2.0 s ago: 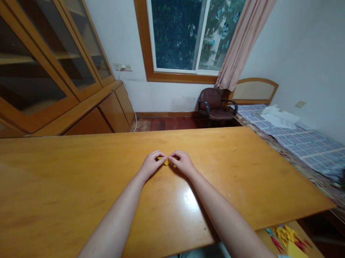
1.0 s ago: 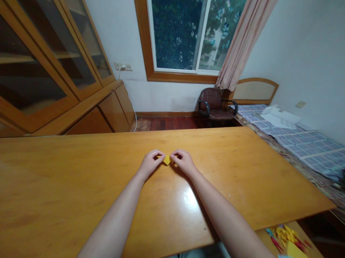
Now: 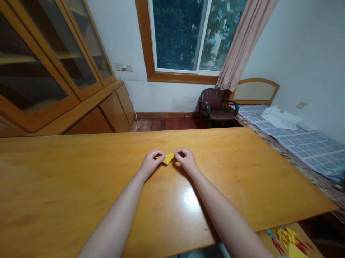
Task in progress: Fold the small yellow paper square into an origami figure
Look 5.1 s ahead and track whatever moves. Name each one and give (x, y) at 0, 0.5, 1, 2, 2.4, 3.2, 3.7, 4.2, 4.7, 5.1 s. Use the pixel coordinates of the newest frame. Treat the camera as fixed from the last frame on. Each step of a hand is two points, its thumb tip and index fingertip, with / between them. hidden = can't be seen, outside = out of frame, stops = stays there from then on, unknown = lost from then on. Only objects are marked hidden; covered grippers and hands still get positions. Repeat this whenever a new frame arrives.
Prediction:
small folded yellow paper: (168, 159) (168, 158) (171, 153) (171, 156) (171, 156) (169, 156) (169, 156) (169, 154) stops
left hand: (165, 156)/(164, 159) (165, 155)/(164, 158) (159, 151)/(159, 149) (169, 161)/(170, 152) (170, 161)/(170, 153) (169, 160)/(168, 155) (167, 159)/(168, 156) (165, 156)/(166, 154) stops

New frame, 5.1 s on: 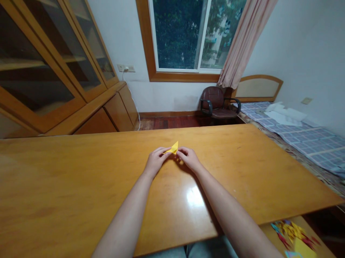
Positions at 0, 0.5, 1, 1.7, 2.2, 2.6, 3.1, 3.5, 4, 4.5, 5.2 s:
small folded yellow paper: (174, 148) (175, 148) (173, 151) (169, 154) (170, 153) (171, 154) (175, 154) (171, 151) stops
right hand: (177, 153)/(175, 154) (177, 153)/(177, 155) (177, 155)/(176, 158) (172, 157)/(175, 162) (177, 152)/(176, 147) (179, 151)/(176, 151) (182, 150)/(179, 150) (182, 148)/(180, 144) (174, 158)/(174, 146) (174, 156)/(174, 147) (176, 152)/(175, 148)

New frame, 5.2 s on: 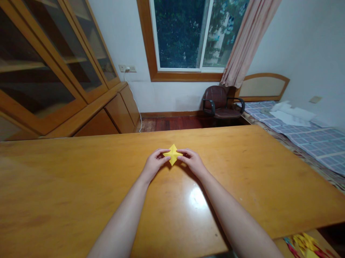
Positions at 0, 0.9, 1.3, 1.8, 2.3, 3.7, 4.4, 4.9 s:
left hand: (171, 158)/(169, 152) (171, 158)/(171, 157) (172, 158)/(172, 158) stops
right hand: (178, 157)/(176, 153) (176, 157)/(176, 156) (176, 158)/(175, 158) (176, 159)/(175, 159) stops

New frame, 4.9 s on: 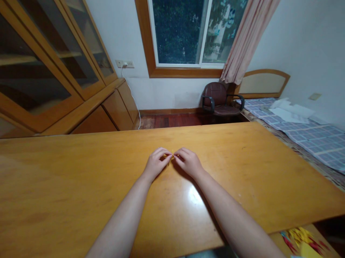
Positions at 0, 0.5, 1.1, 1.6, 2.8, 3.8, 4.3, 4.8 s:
left hand: (171, 156)/(172, 157) (171, 156)/(172, 157) (173, 160)/(173, 151) (171, 156)/(170, 150) (167, 152)/(167, 148) (168, 155)/(163, 142) (170, 156)/(164, 142) (169, 153)/(161, 141)
right hand: (175, 157)/(174, 158) (176, 157)/(174, 158) (176, 155)/(175, 157) (175, 155)/(175, 154) (176, 154)/(176, 154) (174, 156)/(174, 151) (175, 157)/(177, 145) (178, 153)/(181, 144)

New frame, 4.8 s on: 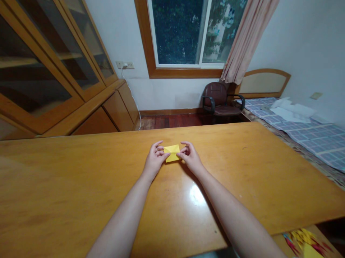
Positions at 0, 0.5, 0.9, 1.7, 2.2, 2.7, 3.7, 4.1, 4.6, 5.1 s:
small folded yellow paper: (172, 153) (173, 153) (173, 152) (175, 153) (174, 154) (174, 155) (174, 155) (174, 156) (175, 161) (173, 154)
left hand: (169, 154)/(161, 142) (172, 156)/(171, 149) (171, 156)/(171, 148) (172, 155)/(174, 151) (173, 157)/(172, 153) (173, 159)/(171, 150) (172, 157)/(170, 149) (171, 156)/(169, 148) (174, 158)/(172, 150) (172, 156)/(172, 157)
right hand: (178, 154)/(181, 144) (178, 153)/(181, 144) (178, 154)/(180, 144) (174, 157)/(174, 149) (175, 157)/(174, 152) (177, 154)/(177, 154) (177, 157)/(176, 151) (175, 159)/(175, 151) (177, 155)/(178, 147) (176, 154)/(177, 152)

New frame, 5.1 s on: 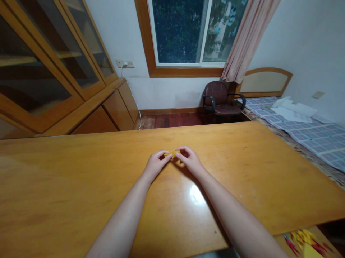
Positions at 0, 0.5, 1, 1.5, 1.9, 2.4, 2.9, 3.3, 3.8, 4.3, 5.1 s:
left hand: (172, 156)/(172, 156) (172, 155)/(169, 148) (171, 155)/(170, 149) (171, 155)/(171, 151) (171, 155)/(172, 151) (172, 156)/(173, 153) (172, 157)/(172, 153) (172, 157)/(172, 153) (172, 156)/(170, 150) (171, 156)/(170, 153) (169, 154)/(172, 152)

